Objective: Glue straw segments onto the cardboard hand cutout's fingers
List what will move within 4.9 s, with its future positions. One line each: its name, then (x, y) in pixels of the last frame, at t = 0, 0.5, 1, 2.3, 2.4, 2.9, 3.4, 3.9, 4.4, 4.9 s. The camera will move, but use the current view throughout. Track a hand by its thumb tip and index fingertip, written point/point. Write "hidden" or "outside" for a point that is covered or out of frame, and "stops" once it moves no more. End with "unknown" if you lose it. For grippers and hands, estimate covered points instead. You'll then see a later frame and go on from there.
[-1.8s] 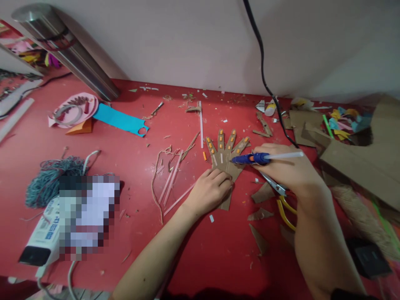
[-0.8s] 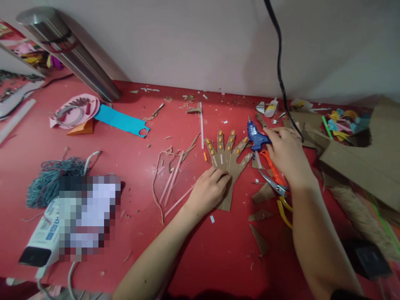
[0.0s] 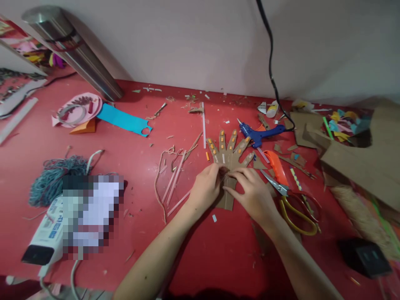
right hand: (226, 185)/(226, 177) (227, 182)/(222, 180) (231, 184)/(224, 179) (228, 164)/(225, 155) (228, 164)/(225, 156) (227, 164)/(226, 157) stops

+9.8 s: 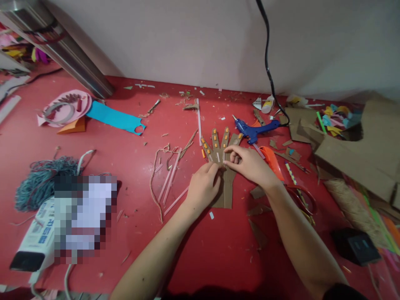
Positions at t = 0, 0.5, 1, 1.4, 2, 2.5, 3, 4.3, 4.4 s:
blue hot glue gun: (250, 132) (250, 132) (250, 132) (250, 132) (250, 132) (250, 132) (250, 132) (271, 114) (274, 111)
right hand: (225, 163)/(224, 156) (224, 163)/(223, 156) (225, 163)/(223, 156) (224, 163)/(224, 156) (224, 162)/(223, 156) (224, 162)/(223, 156) (224, 162)/(224, 157) (276, 127)/(271, 108) (278, 126)/(274, 106)

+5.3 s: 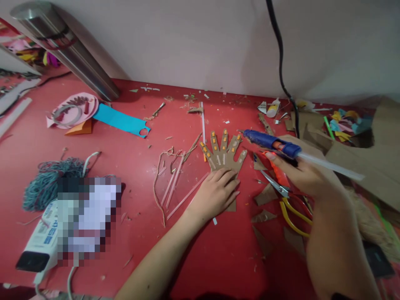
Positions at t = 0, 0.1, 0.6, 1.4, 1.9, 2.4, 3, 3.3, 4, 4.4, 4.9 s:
blue hot glue gun: (273, 143) (268, 148) (257, 161) (255, 161) stops
left hand: (240, 192)/(239, 183) (239, 191)/(239, 182) (234, 185)/(237, 179) (235, 185)/(234, 182) (235, 187)/(233, 184) (234, 187)/(231, 181) stops
right hand: (267, 153)/(266, 149) (262, 157)/(264, 152) (256, 164)/(260, 164) (254, 164)/(259, 166) (251, 165)/(259, 167) (250, 166)/(263, 168) (251, 168)/(264, 169) (251, 164)/(264, 166) stops

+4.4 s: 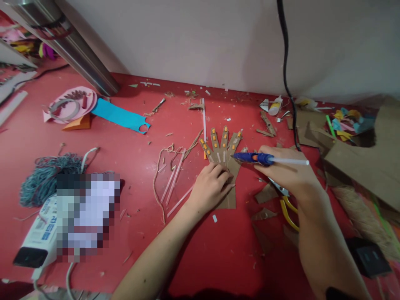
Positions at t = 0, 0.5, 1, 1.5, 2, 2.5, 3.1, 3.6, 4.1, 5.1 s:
blue hot glue gun: (255, 157) (254, 159) (255, 160) (256, 156) (256, 155) (254, 157) (256, 160) (270, 135) (252, 122) (242, 120)
right hand: (256, 163)/(264, 164) (254, 163)/(264, 164) (254, 164)/(266, 166) (257, 160)/(266, 162) (259, 160)/(266, 161) (256, 161)/(265, 162) (257, 163)/(262, 163) (259, 140)/(264, 134) (255, 130)/(246, 119) (239, 137)/(236, 141)

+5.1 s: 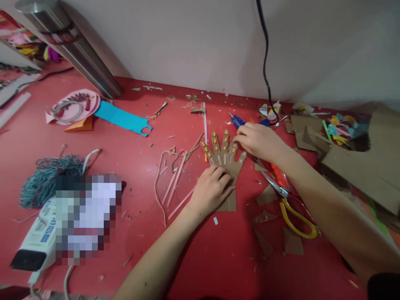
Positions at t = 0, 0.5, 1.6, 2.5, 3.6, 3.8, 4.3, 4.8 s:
short pale straw segment: hidden hidden hidden hidden (229, 172) (232, 159) stops
left hand: (234, 187)/(231, 181) (235, 187)/(231, 181) (234, 186)/(231, 180) (234, 186)/(231, 180) (216, 177)/(225, 174) stops
right hand: (239, 140)/(236, 144) (237, 137)/(236, 142) (236, 149)/(235, 148) (232, 150)/(234, 151) (229, 172)/(230, 172) (231, 162)/(235, 161) (228, 162)/(231, 159) (229, 162)/(230, 159)

